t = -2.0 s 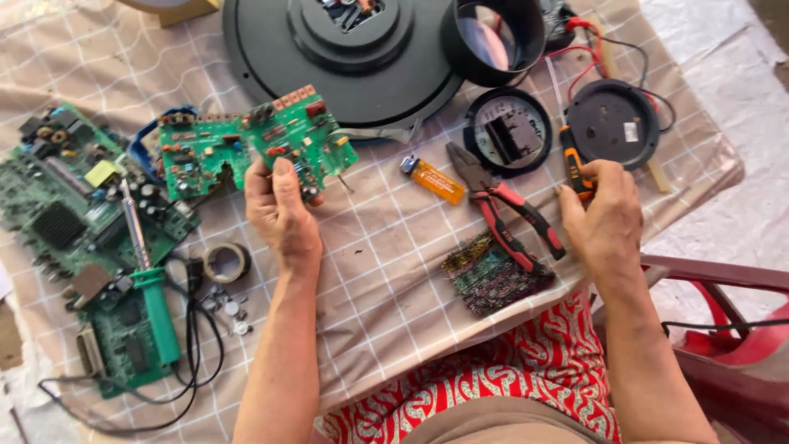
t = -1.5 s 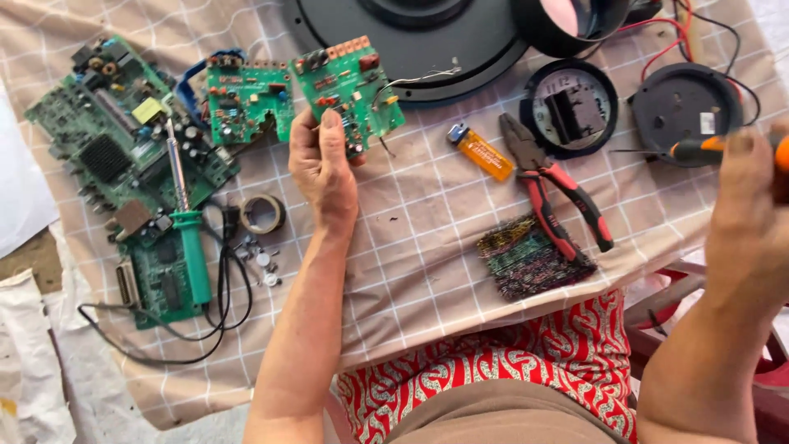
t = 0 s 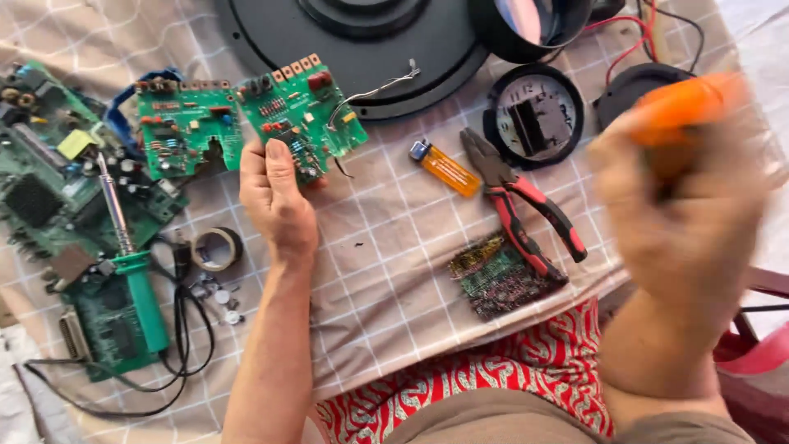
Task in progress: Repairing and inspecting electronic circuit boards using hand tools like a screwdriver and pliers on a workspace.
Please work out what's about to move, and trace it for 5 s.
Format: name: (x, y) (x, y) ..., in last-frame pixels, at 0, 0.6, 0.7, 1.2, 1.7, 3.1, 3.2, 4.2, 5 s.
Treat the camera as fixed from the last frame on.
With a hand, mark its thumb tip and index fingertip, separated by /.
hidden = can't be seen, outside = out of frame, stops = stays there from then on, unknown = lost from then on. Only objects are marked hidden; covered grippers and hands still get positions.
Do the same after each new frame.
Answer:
small green circuit board with white wires: (301, 120) (300, 114) (300, 114) (301, 115) (301, 116) (277, 125) (291, 131) (291, 127) (321, 128)
orange and black screwdriver: (676, 130) (579, 229) (596, 236) (696, 240) (686, 204) (479, 82) (462, 34) (431, 72) (521, 69)
red and black pliers: (517, 200) (517, 197) (519, 207) (616, 206) (618, 182) (610, 168) stops
multicolored knitted cloth: (504, 275) (504, 275) (504, 275) (504, 275) (504, 275) (436, 121) (423, 80) (407, 73) (401, 72)
left hand: (273, 146)/(288, 147) (272, 146)/(283, 137) (274, 145)/(285, 136) (275, 146)/(282, 131) (277, 147)/(286, 135) (236, 155)/(263, 150) (254, 158)/(269, 151) (260, 161)/(274, 148) (273, 153)/(296, 138)
right hand: (610, 133)/(634, 125) (568, 241)/(560, 212) (576, 245)/(574, 217) (648, 247)/(659, 222) (654, 213)/(660, 201) (458, 116)/(464, 97) (443, 72)/(465, 70) (431, 88)/(426, 56) (566, 33)/(531, 57)

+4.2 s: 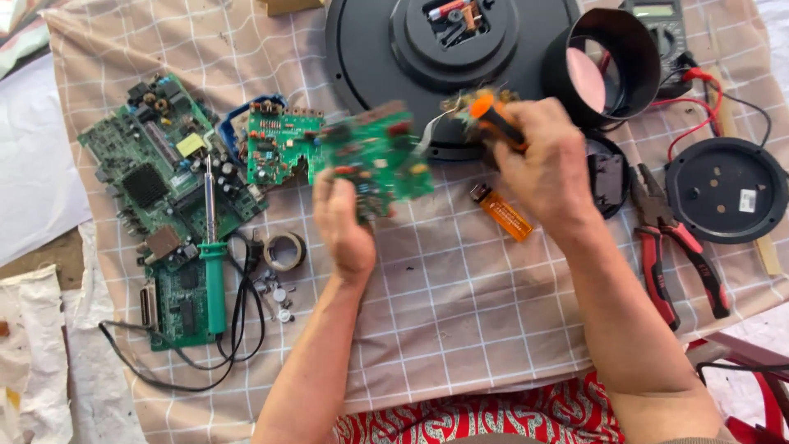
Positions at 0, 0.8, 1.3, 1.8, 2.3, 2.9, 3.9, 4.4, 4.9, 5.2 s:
small green circuit board with white wires: (376, 158) (400, 162) (402, 162) (405, 163) (406, 161) (409, 160) (404, 160) (402, 161) stops
orange and black screwdriver: (502, 127) (590, 140) (523, 151) (511, 151) (507, 156) (511, 156) (498, 189) (484, 210) (490, 186) (508, 167)
left hand: (345, 182)/(357, 173) (356, 177)/(376, 167) (363, 178)/(381, 166) (367, 179)/(386, 169) (383, 186)/(388, 169) (391, 187)/(392, 171) (393, 185)/(391, 176) (390, 184)/(390, 178) stops
right hand: (501, 141)/(501, 114) (644, 120)/(605, 131) (541, 128)/(533, 142) (530, 130)/(525, 141) (522, 138)/(522, 145) (528, 141)/(525, 148) (502, 184)/(517, 173) (481, 213)/(497, 194) (496, 179)/(508, 174) (519, 155)/(524, 157)

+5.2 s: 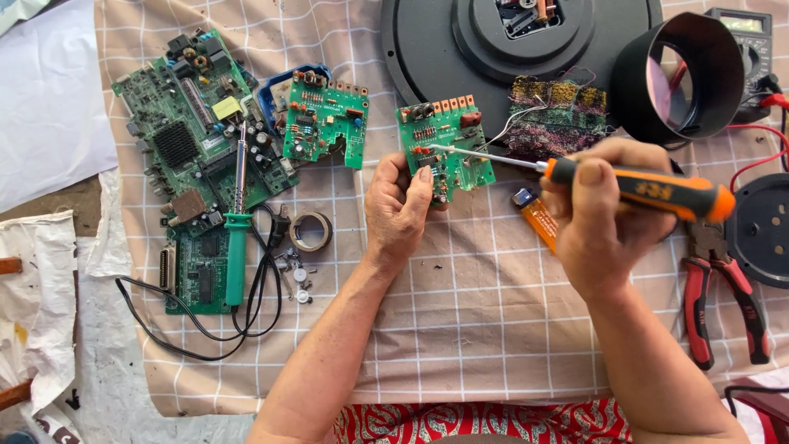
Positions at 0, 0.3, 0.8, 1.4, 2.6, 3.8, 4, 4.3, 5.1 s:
small green circuit board with white wires: (445, 146) (444, 145) (448, 147) (448, 142) (451, 142) (451, 139) (451, 138) (444, 130) (445, 130)
orange and black screwdriver: (574, 174) (562, 185) (548, 194) (550, 180) (574, 144) (573, 170) (580, 151) (601, 163) (590, 166)
left hand: (427, 172)/(426, 165) (427, 173)/(425, 163) (430, 175)/(430, 166) (429, 173)/(430, 161) (427, 173)/(430, 153) (427, 173)/(431, 155) (425, 172)/(428, 152) (417, 173)/(428, 144) (420, 173)/(429, 141)
right hand: (593, 163)/(594, 166) (573, 181)/(585, 176) (557, 189)/(568, 183) (560, 173)/(565, 173) (594, 118)/(588, 145) (590, 159)/(592, 164) (606, 131)/(599, 147) (625, 139)/(619, 155) (614, 140)/(606, 155)

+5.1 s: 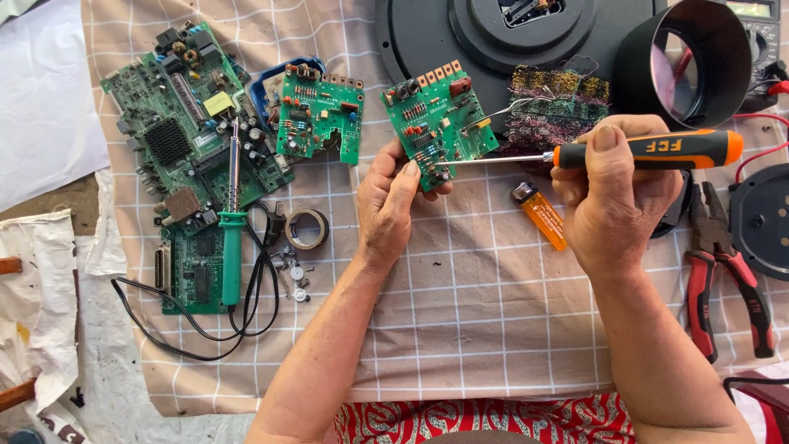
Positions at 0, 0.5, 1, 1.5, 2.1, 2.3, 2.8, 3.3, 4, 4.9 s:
orange and black screwdriver: (583, 155) (580, 149) (575, 136) (583, 142) (573, 132) (570, 132) (597, 137) (580, 130) (581, 129) (594, 160)
right hand: (607, 129)/(600, 144) (608, 121)/(597, 142) (599, 98)/(593, 136) (609, 112)/(601, 133) (596, 96)/(584, 134) (594, 95)/(579, 135) (626, 100)/(615, 133) (602, 94)/(591, 130) (611, 90)/(588, 127) (624, 134)/(612, 150)

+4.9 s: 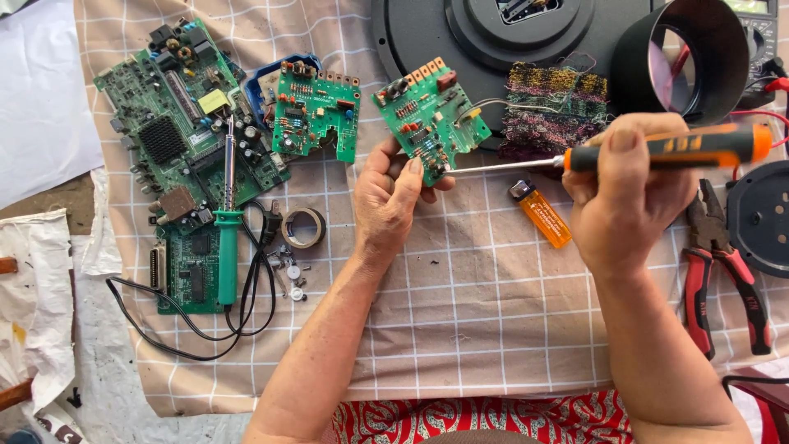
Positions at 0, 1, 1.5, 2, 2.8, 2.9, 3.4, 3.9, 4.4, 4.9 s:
small green circuit board with white wires: (430, 117) (409, 114) (402, 110) (419, 109) (465, 166) (465, 167) (465, 162) (467, 161) (469, 162) (464, 158)
orange and black screwdriver: (597, 158) (505, 256) (541, 208) (573, 199) (588, 174) (570, 179) (577, 187) (581, 184) (609, 146) (607, 166)
left hand: (417, 162)/(417, 134) (405, 157)/(395, 132) (399, 158)/(388, 136) (414, 162)/(405, 135) (427, 172)/(441, 166) (428, 173)/(442, 169) (430, 173)/(444, 160) stops
right hand: (628, 131)/(615, 147) (475, 270)/(505, 241) (536, 198)/(553, 191) (597, 185)/(590, 184) (576, 157)/(598, 156) (551, 167)/(575, 158) (562, 172)/(583, 167) (567, 166)/(580, 169) (602, 124)/(611, 133) (597, 145)/(609, 154)

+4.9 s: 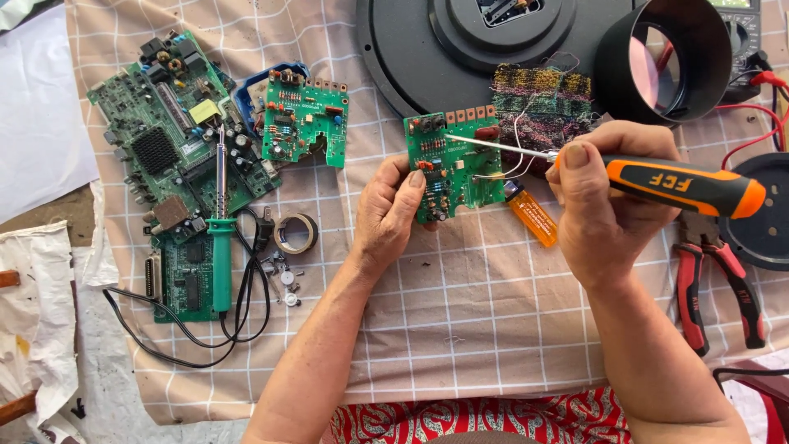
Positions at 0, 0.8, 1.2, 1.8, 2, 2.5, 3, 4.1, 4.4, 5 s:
small green circuit board with white wires: (452, 160) (453, 161) (453, 164) (446, 155) (443, 152) (445, 156) (441, 150) (450, 143) (452, 145) (453, 152)
orange and black screwdriver: (589, 165) (584, 165) (603, 131) (644, 134) (651, 133) (627, 137) (632, 135) (607, 164) (606, 161) (599, 139)
left hand: (420, 176)/(432, 162) (419, 174)/(433, 165) (415, 177)/(430, 164) (409, 172)/(421, 163) (406, 171)/(418, 160) (407, 171)/(418, 159) (405, 171)/(415, 161) (419, 177)/(427, 154) (421, 178)/(429, 156) (419, 177)/(429, 161)
right hand: (579, 144)/(591, 153) (573, 144)/(585, 153) (599, 104)/(605, 118) (647, 102)/(653, 119) (662, 98)/(663, 119) (620, 107)/(631, 125) (635, 105)/(637, 118) (600, 140)/(602, 155) (600, 134)/(601, 153) (594, 110)/(595, 130)

